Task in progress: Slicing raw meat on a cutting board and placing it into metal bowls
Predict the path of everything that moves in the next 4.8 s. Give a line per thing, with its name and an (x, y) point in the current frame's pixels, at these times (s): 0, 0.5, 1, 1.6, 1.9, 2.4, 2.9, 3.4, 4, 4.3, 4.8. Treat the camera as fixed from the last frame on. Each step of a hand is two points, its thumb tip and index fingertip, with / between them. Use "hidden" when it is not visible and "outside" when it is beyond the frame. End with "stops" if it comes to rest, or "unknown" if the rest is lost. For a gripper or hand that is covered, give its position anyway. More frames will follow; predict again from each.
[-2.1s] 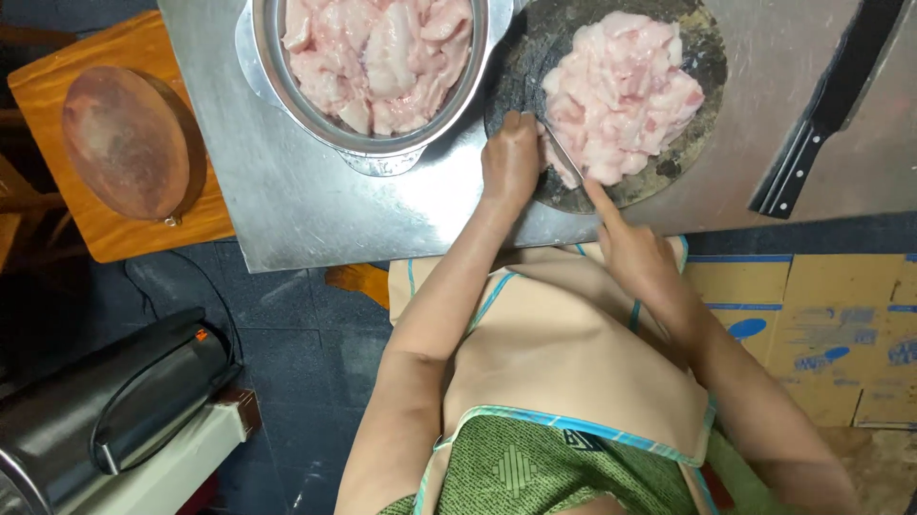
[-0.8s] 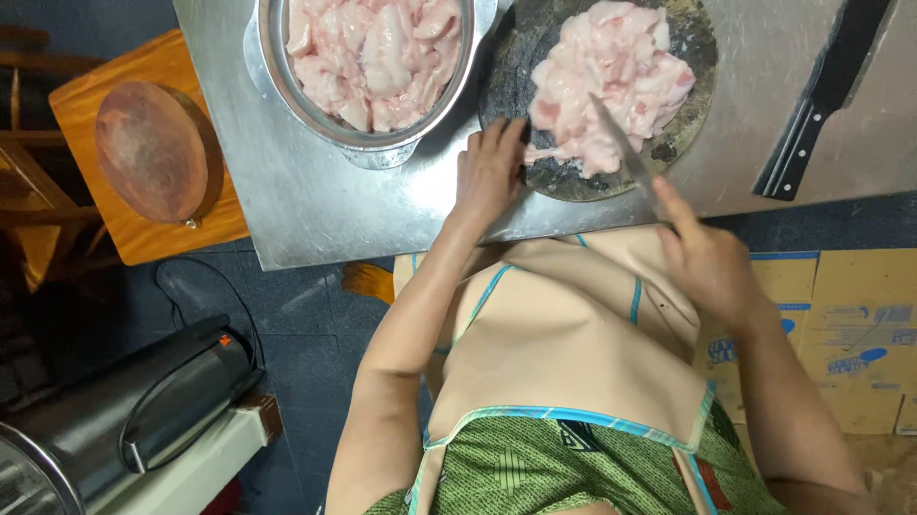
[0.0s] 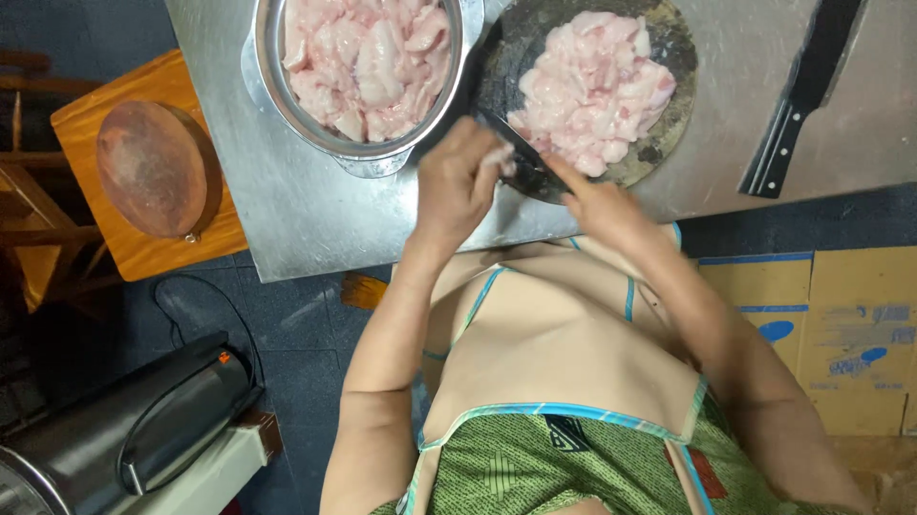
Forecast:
chef's knife with black handle: (539, 160) (626, 116) (559, 183) (505, 112) (554, 170) (662, 164) (687, 147) (701, 148) (668, 148) (556, 188) (596, 145)
small strip of raw fatty meat: (500, 159) (531, 124) (522, 131) (511, 134) (507, 120) hidden hidden hidden hidden hidden hidden
large piece of raw fatty meat: hidden hidden hidden hidden hidden hidden hidden hidden hidden (435, 34) (415, 3)
left hand: (506, 157)/(509, 162) (513, 152)/(528, 101) (513, 142)/(509, 137) (519, 153)/(514, 150) (502, 130)/(497, 130) (542, 161)/(521, 98) (592, 91)/(607, 66) (592, 170)/(591, 165) (497, 47)/(520, 1) (436, 37)/(430, 46) outside/(390, 3)
right hand: (570, 199)/(547, 161) (643, 175)/(639, 115) (590, 238)/(574, 195) (538, 169)/(523, 125) (589, 224)/(573, 181) (668, 218)/(676, 161) (685, 210)/(708, 151) (694, 213)/(724, 152) (668, 217)/(691, 156) (593, 237)/(575, 192) (622, 201)/(617, 150)

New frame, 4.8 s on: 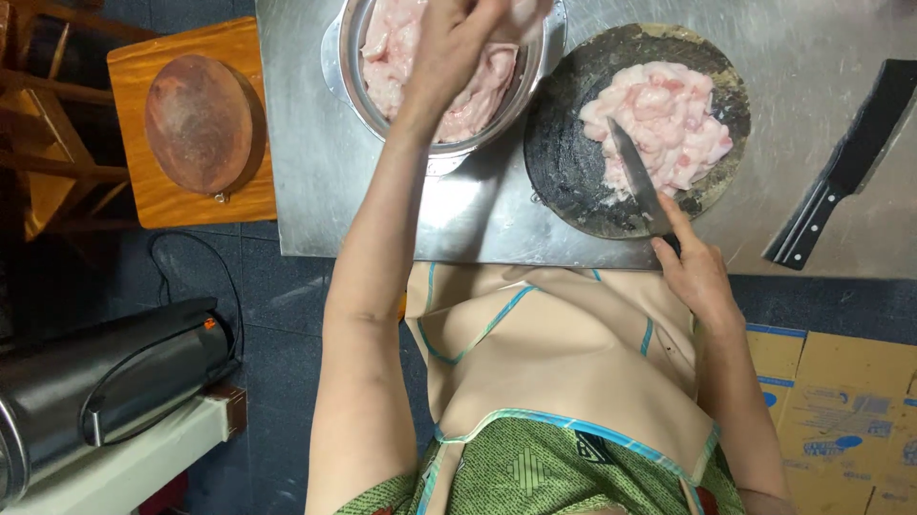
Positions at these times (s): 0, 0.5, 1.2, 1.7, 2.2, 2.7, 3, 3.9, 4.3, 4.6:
chef's knife with black handle: (643, 186) (645, 190) (565, 167) (643, 233) (628, 195) (602, 203) (592, 168) (639, 160) (602, 202) (587, 182)
large piece of raw fatty meat: (516, 20) (576, 164) (566, 182) (572, 138) (565, 140) (575, 147) (572, 147) (588, 156) (574, 150) hidden
left hand: outside/(493, 15) (550, 174)/(544, 168) (555, 189)/(550, 184) (596, 157)/(562, 137) (576, 167)/(562, 144) (571, 165)/(563, 154) (569, 161)/(560, 154) (582, 184)/(581, 133) (562, 164)/(554, 141) (563, 154)/(549, 145)
right hand: (659, 243)/(663, 194) (653, 248)/(660, 199) (594, 220)/(584, 181) (655, 291)/(660, 245) (647, 257)/(651, 209) (624, 268)/(617, 224) (602, 230)/(601, 183) (650, 202)/(649, 153) (620, 273)/(616, 225) (593, 234)/(594, 186)

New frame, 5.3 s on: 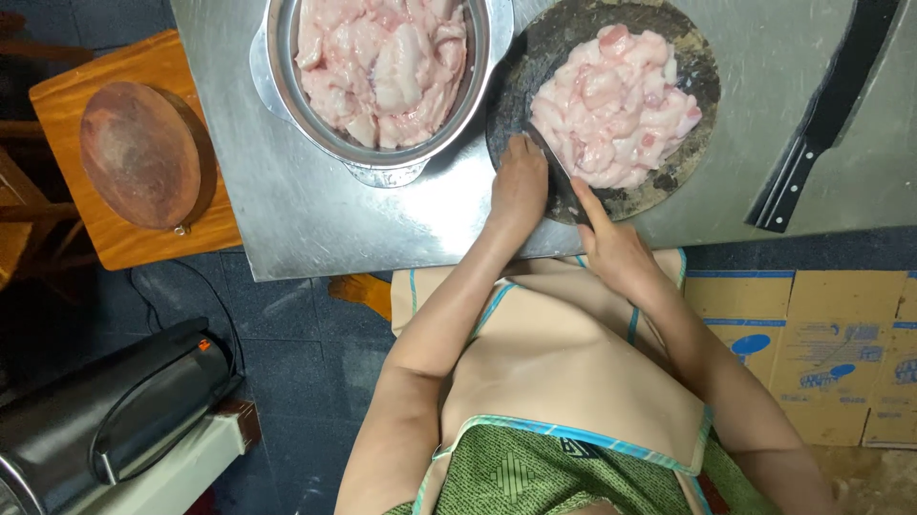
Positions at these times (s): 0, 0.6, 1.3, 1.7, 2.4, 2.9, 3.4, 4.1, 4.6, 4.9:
chef's knife with black handle: (559, 175) (680, 165) (697, 163) (686, 176) (771, 121) (735, 123) (742, 135) stops
metal colander of raw meat: (380, 69) (380, 69) (380, 69) (380, 69) (386, 67) (390, 64) (402, 36) (426, 82) (408, 57) outside
left hand: (534, 160)/(523, 140) (597, 144)/(602, 97) (636, 75)/(634, 97) (521, 174)/(529, 145) (350, 163)/(326, 145) (358, 167)/(357, 184) (366, 153)/(361, 144) (320, 96)/(315, 112) (274, 73)/(272, 98) (190, 27)/(177, 23)
right hand: (583, 229)/(575, 180) (682, 232)/(700, 175) (701, 226)/(721, 172) (683, 239)/(702, 191) (752, 181)/(773, 142) (730, 161)/(738, 133) (723, 128)/(722, 100) (516, 52)/(546, 47) outside outside

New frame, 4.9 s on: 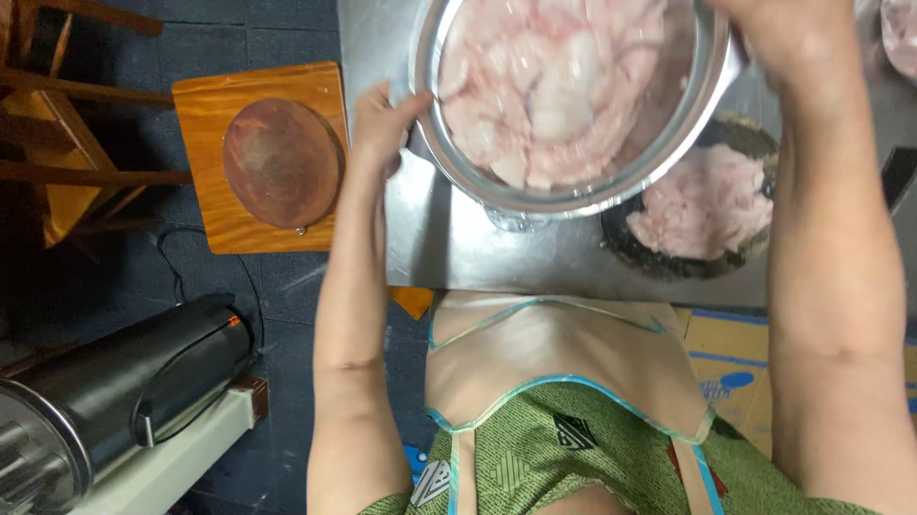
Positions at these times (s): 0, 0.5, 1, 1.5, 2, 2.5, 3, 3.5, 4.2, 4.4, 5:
metal colander of raw meat: (566, 83) (549, 115) (541, 156) (545, 113) (538, 122) (545, 153) (534, 150) (547, 145) (531, 162) (563, 123) (667, 27)
left hand: (429, 100)/(420, 97) (432, 97)/(413, 131) (430, 124)/(419, 136) (434, 103)/(418, 111) (430, 127)/(428, 156) (431, 136)/(425, 154) (422, 125)/(422, 149) (428, 138)/(425, 162) (414, 134)/(415, 154) (433, 101)/(433, 123) outside
right hand: (700, 9)/outside (669, 53)/(697, 86) (650, 85)/(670, 109) (657, 63)/(679, 82) (642, 92)/(659, 113) (654, 99)/(673, 115) (638, 86)/(653, 104) (661, 100)/(679, 122) (644, 110)/(659, 128) (684, 80)/(700, 98) (775, 17)/(789, 25)

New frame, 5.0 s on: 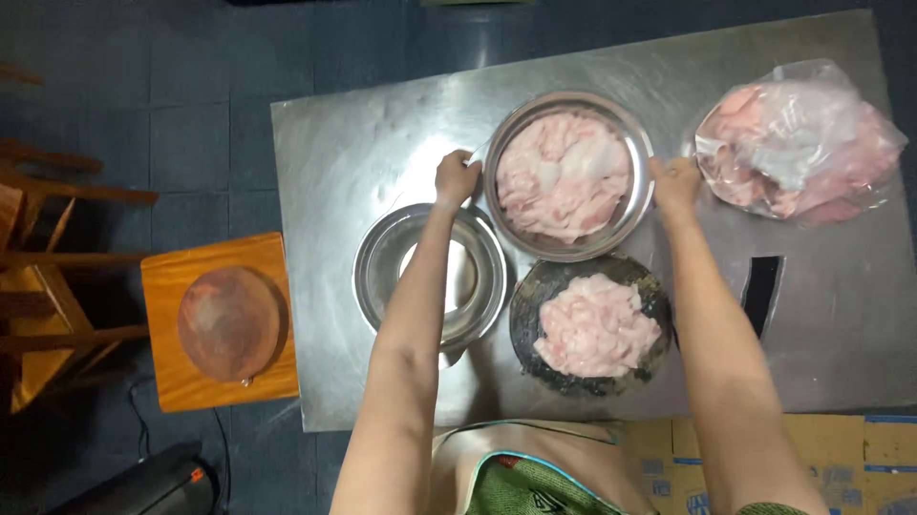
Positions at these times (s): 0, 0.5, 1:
stainless steel bowl with handles: (430, 276) (455, 290) (524, 346)
left hand: (479, 163)/(473, 157) (402, 287)/(376, 271) (389, 331)/(389, 320)
right hand: (651, 161)/(665, 165) (695, 243)/(704, 233) (791, 370)/(793, 360)

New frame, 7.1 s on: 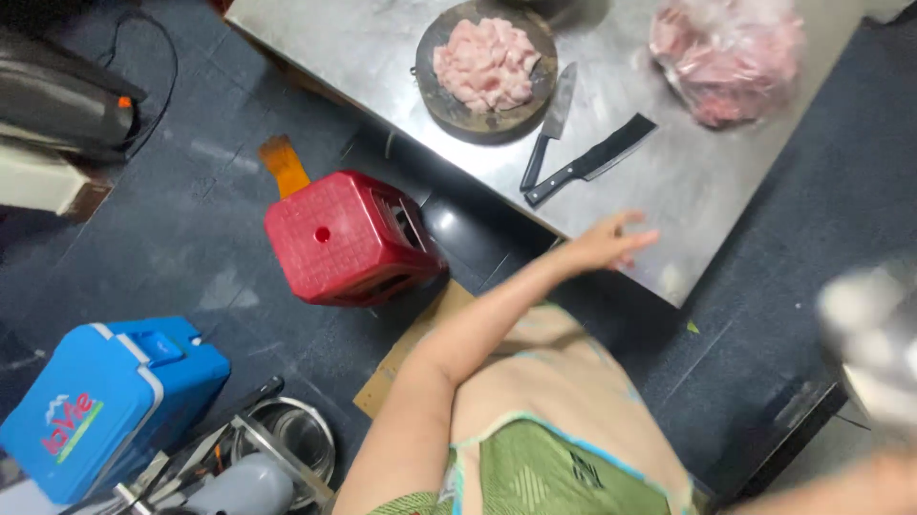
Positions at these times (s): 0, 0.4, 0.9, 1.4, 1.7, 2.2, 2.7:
stainless steel bowl with handles: (877, 343) (464, 0) outside outside stops
left hand: (648, 236)/(637, 218) (440, 102)/(438, 104) (365, 43)/(359, 46) (361, 87)/(368, 95) (338, 162)/(338, 168) (302, 89)/(296, 87) (291, 86)/(290, 89)
right hand: (900, 336)/(900, 317) (555, 6)/outside (573, 68)/(572, 66) (597, 223)/(596, 222) (566, 340)/(557, 343) (490, 314)/(482, 315) (520, 281)/(513, 285)

